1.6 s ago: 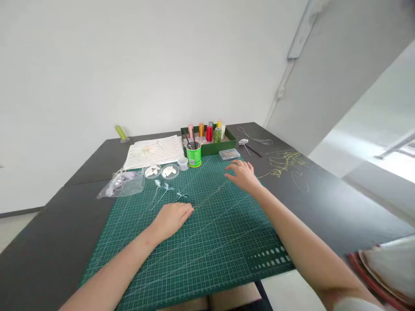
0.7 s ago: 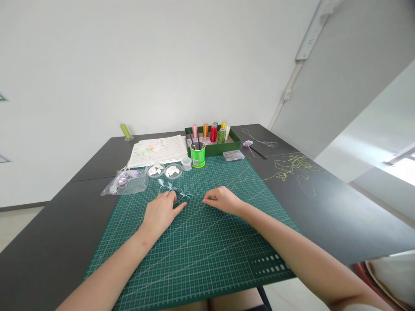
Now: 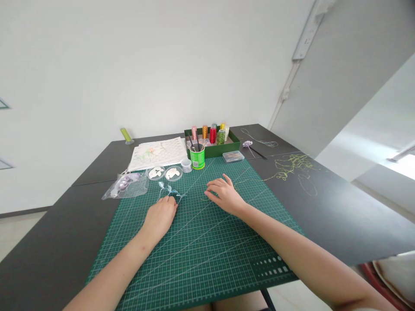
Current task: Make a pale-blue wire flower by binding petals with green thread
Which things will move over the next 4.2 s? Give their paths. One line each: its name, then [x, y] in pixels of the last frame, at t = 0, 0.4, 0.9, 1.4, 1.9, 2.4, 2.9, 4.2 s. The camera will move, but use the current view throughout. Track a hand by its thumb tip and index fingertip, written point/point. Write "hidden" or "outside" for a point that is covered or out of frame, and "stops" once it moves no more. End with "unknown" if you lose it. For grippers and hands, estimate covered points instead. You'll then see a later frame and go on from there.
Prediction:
pale-blue wire flower: [177, 194] [182, 196] [199, 200] [194, 207] [197, 211] [198, 210] [194, 207] [205, 224]
left hand: [174, 204]/[173, 210] [171, 206]/[172, 211] [186, 207]/[187, 210] [188, 209]/[193, 211] [193, 213]/[199, 217] [195, 214]/[199, 218] [194, 211]/[193, 218] [199, 220]/[202, 225]
right hand: [206, 193]/[207, 195] [204, 196]/[204, 200] [199, 196]/[205, 206] [196, 205]/[204, 215] [199, 201]/[206, 208] [199, 200]/[200, 204] [196, 212]/[200, 211] [197, 215]/[202, 218]

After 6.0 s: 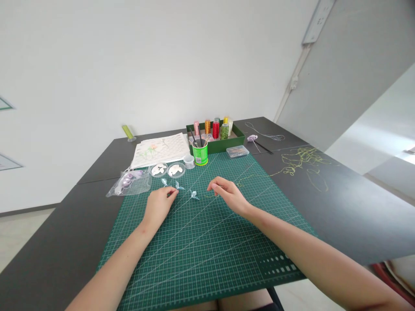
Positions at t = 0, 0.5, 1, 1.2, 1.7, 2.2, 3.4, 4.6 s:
pale-blue wire flower: [178, 186] [197, 199] [196, 202] [195, 204] [195, 202] [197, 204] [198, 201] [200, 204]
left hand: [178, 191]/[179, 197] [193, 203]/[193, 207] [193, 206]/[196, 207] [192, 204]/[197, 202] [191, 203]/[193, 206] [192, 204]/[197, 203] [192, 202]/[193, 209] [196, 207]/[194, 215]
right hand: [211, 185]/[209, 192] [200, 202]/[203, 209] [202, 201]/[207, 206] [201, 204]/[207, 210] [204, 195]/[206, 209] [201, 206]/[202, 219] [200, 216]/[206, 212] [201, 221]/[198, 212]

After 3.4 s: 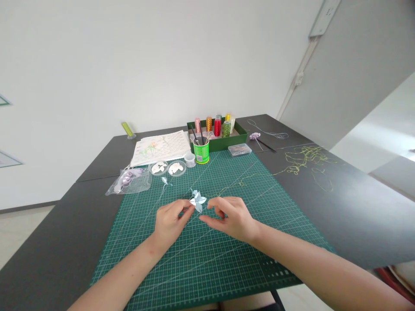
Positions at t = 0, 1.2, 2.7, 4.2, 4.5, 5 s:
pale-blue wire flower: [198, 202] [200, 205] [182, 185] [183, 191] stops
pale-blue wire flower: [164, 181] [164, 181] [164, 181] [194, 197] [196, 202] [199, 208]
left hand: [192, 203]/[193, 209] [196, 208]/[194, 216] [180, 191]/[181, 193] [193, 202]/[193, 203] [193, 204]/[192, 208] [196, 207]/[199, 210]
right hand: [200, 217]/[207, 213] [201, 223]/[198, 214] [213, 183]/[209, 202] [203, 205]/[204, 208] [201, 215]/[207, 219] [206, 203]/[211, 213]

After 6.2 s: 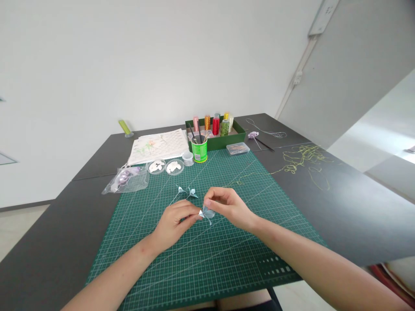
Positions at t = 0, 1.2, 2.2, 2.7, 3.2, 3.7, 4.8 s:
pale-blue wire flower: [207, 213] [198, 208] [193, 198] [188, 195] [188, 193] [188, 194] [185, 191]
left hand: [201, 215]/[205, 219] [194, 207]/[199, 210] [197, 205]/[198, 209] [191, 204]/[195, 205] [194, 201]/[196, 208] [194, 201]/[197, 203] [189, 197]/[194, 201]
right hand: [202, 201]/[207, 209] [202, 213]/[211, 223] [193, 215]/[195, 218] [194, 216]/[193, 234] [191, 213]/[192, 230] [190, 215]/[191, 232] [211, 196]/[210, 191]

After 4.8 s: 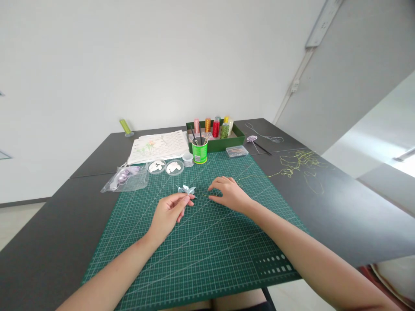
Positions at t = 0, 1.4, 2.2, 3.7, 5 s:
pale-blue wire flower: [187, 190] [205, 198] hidden [209, 203] [203, 192]
left hand: [190, 196]/[194, 200] [205, 203]/[204, 218] [206, 212]/[215, 212] [201, 209]/[204, 216] [196, 200]/[198, 202]
right hand: [211, 196]/[210, 192] [210, 199]/[210, 203] [207, 204]/[209, 205] [213, 197]/[213, 198] [213, 207]/[216, 210]

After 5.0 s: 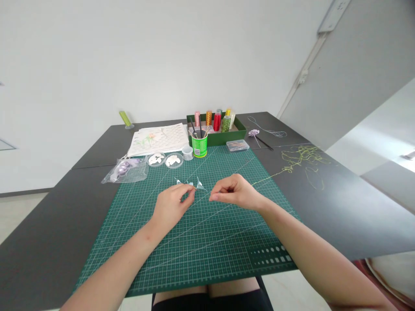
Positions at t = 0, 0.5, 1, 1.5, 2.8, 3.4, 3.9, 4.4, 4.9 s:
pale-blue wire flower: [200, 185] [213, 204] [215, 208] [201, 189] hidden [221, 213] [212, 201] [195, 182] [195, 181]
long green thread: [287, 168] [287, 170] [284, 170] [281, 171] [283, 170] [284, 171] [280, 171] stops
left hand: [193, 192]/[195, 195] [203, 204]/[206, 205] [205, 208]/[208, 208] [192, 194]/[195, 194] [202, 199]/[203, 202] [212, 212]/[216, 212] [200, 204]/[206, 202] [189, 187]/[193, 191] [191, 187]/[193, 193]
right hand: [208, 199]/[212, 202] [213, 185]/[209, 187] [211, 177]/[207, 177] [203, 189]/[202, 191] [212, 202]/[207, 203] [212, 183]/[207, 183] [209, 189]/[205, 188] [201, 206]/[194, 207] [220, 167]/[220, 165]

